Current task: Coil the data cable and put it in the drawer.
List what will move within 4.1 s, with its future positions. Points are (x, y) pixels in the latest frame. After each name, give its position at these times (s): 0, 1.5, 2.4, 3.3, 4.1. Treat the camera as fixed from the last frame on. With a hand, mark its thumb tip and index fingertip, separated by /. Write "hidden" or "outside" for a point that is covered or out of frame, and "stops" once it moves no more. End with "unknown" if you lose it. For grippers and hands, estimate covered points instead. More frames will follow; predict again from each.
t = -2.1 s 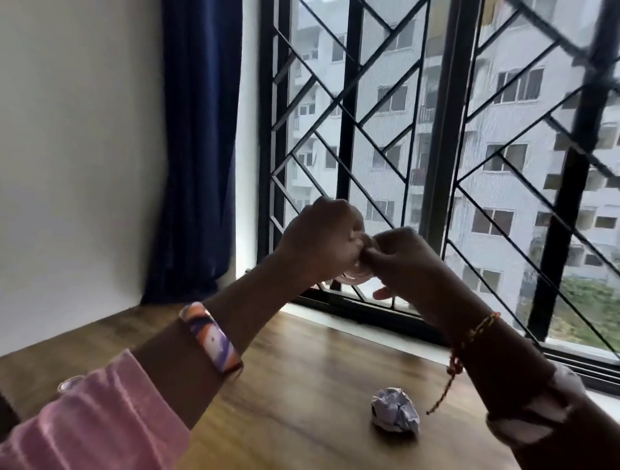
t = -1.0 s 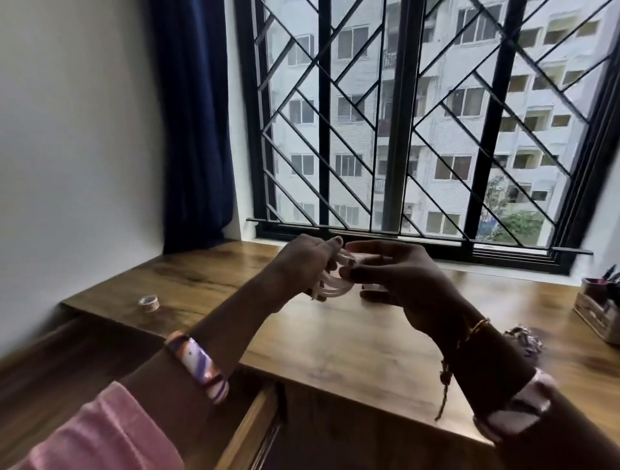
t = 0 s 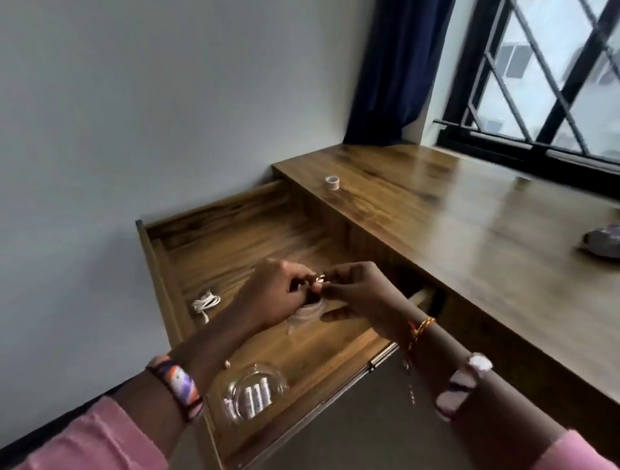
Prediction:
coiled white data cable: (308, 304) (194, 284) stops
small tape roll: (332, 182) (332, 182) (332, 182) (332, 182) (366, 215)
left hand: (318, 290)/(319, 281) (227, 301)/(241, 290) outside (397, 226)/(386, 210) (368, 228)/(352, 218)
right hand: (312, 288)/(309, 286) (234, 291)/(236, 285) outside (444, 236)/(437, 240) (405, 222)/(400, 212)

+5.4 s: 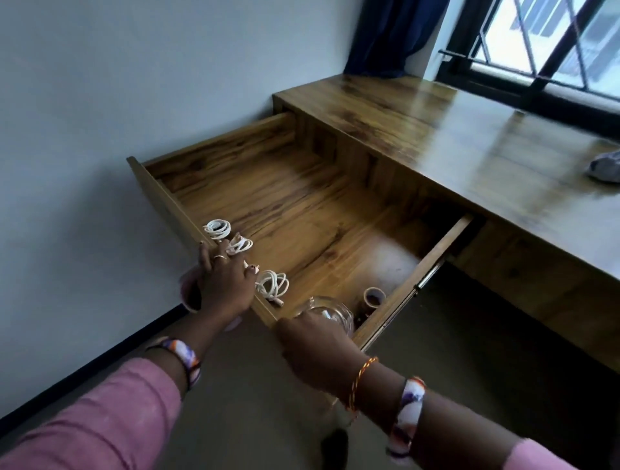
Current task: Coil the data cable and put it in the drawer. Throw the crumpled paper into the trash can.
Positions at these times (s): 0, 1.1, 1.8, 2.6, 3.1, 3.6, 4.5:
wooden desk drawer: (295, 228) (339, 180) (312, 149) stops
crumpled paper ball: (605, 167) (605, 167) (605, 167) (617, 167) (475, 115) (203, 192) hidden
crumpled paper ball with dark print: outside outside outside outside (520, 134) (261, 165) hidden
left hand: (251, 264)/(245, 252) (408, 192)/(414, 148) (429, 181)/(435, 175) outside (501, 113)/(481, 109) (211, 182)/(204, 189) (63, 310)/(51, 315)
right hand: (286, 340)/(286, 334) (425, 212)/(433, 182) (454, 200)/(456, 200) outside (507, 140)/(516, 118) (255, 178)/(253, 158) (195, 273)/(190, 241)

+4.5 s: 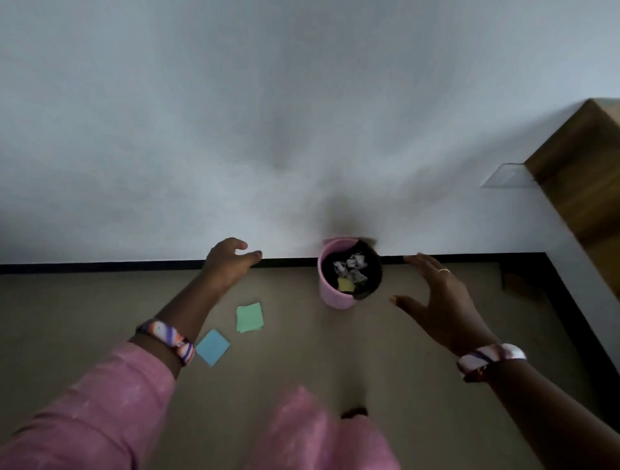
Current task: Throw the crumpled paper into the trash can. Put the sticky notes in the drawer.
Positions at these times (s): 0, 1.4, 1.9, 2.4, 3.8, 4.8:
wooden desk drawer: (581, 174) (581, 174) (581, 174) (581, 174) (581, 174) outside
blue sticky notes: (212, 347) (217, 350) (208, 314) (280, 205) outside outside
green sticky notes: (249, 317) (248, 317) (254, 307) (352, 224) outside outside
left hand: (259, 249)/(246, 244) (212, 353)/(202, 338) (205, 312)/(207, 308) (261, 199)/(278, 194) outside (592, 235)/(617, 260)
right hand: (391, 299)/(401, 257) (245, 321)/(269, 315) (246, 313)/(252, 311) (366, 221)/(349, 228) outside outside

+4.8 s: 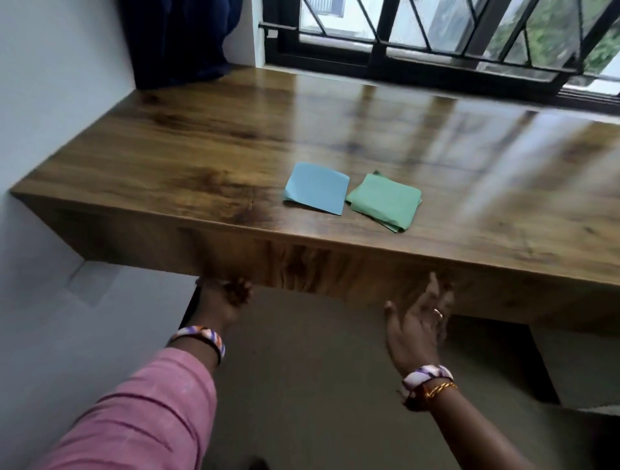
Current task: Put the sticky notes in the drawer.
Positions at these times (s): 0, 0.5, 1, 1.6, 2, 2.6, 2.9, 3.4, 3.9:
wooden desk drawer: (262, 260) (269, 265) (254, 296) (231, 336) (212, 380) (217, 392) (232, 383) (298, 352) (298, 352)
left hand: (205, 270)/(238, 274) (224, 269)/(242, 266) (230, 361)/(180, 329) outside/(302, 452) outside outside outside (302, 189)/(265, 173) (312, 207)/(296, 194)
right hand: (391, 299)/(433, 268) (373, 290)/(359, 280) (407, 378)/(420, 386) outside outside outside outside (385, 236)/(410, 208) (377, 224)/(396, 210)

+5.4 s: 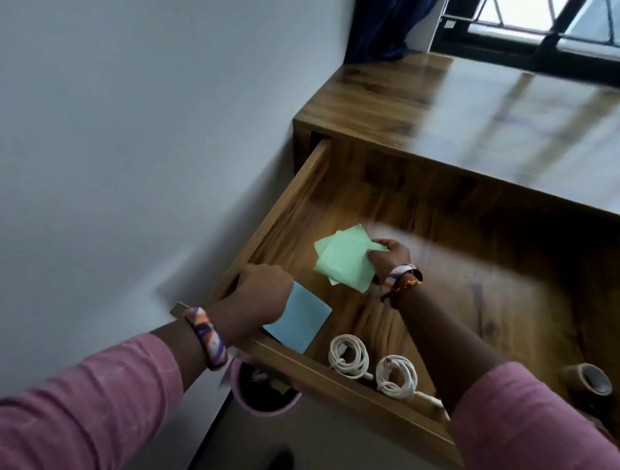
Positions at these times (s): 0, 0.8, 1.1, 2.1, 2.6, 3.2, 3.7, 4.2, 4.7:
wooden desk drawer: (426, 291) (426, 291) (426, 291) (426, 291) (426, 291) (408, 288) (393, 250) (389, 236) (398, 229)
blue sticky notes: (298, 317) (290, 317) (290, 317) (268, 296) (278, 282) (278, 282) (278, 282) hidden hidden
green sticky notes: (347, 258) (308, 252) (297, 262) (302, 256) (302, 256) (302, 256) (302, 256) (302, 256) hidden
left hand: (285, 292)/(282, 283) (276, 308)/(271, 308) (278, 308)/(274, 302) (297, 327)/(290, 320) (363, 400)/(347, 385) (375, 382)/(375, 365) (404, 261)/(417, 250) (425, 193)/(455, 150) (451, 160)/(460, 159)
right hand: (370, 251)/(367, 240) (316, 250)/(338, 232) (307, 268)/(312, 239) (316, 282)/(321, 277) (356, 326)/(353, 325) (447, 408)/(434, 389) (459, 278)/(455, 269) (474, 220)/(502, 169) (487, 202)/(497, 187)

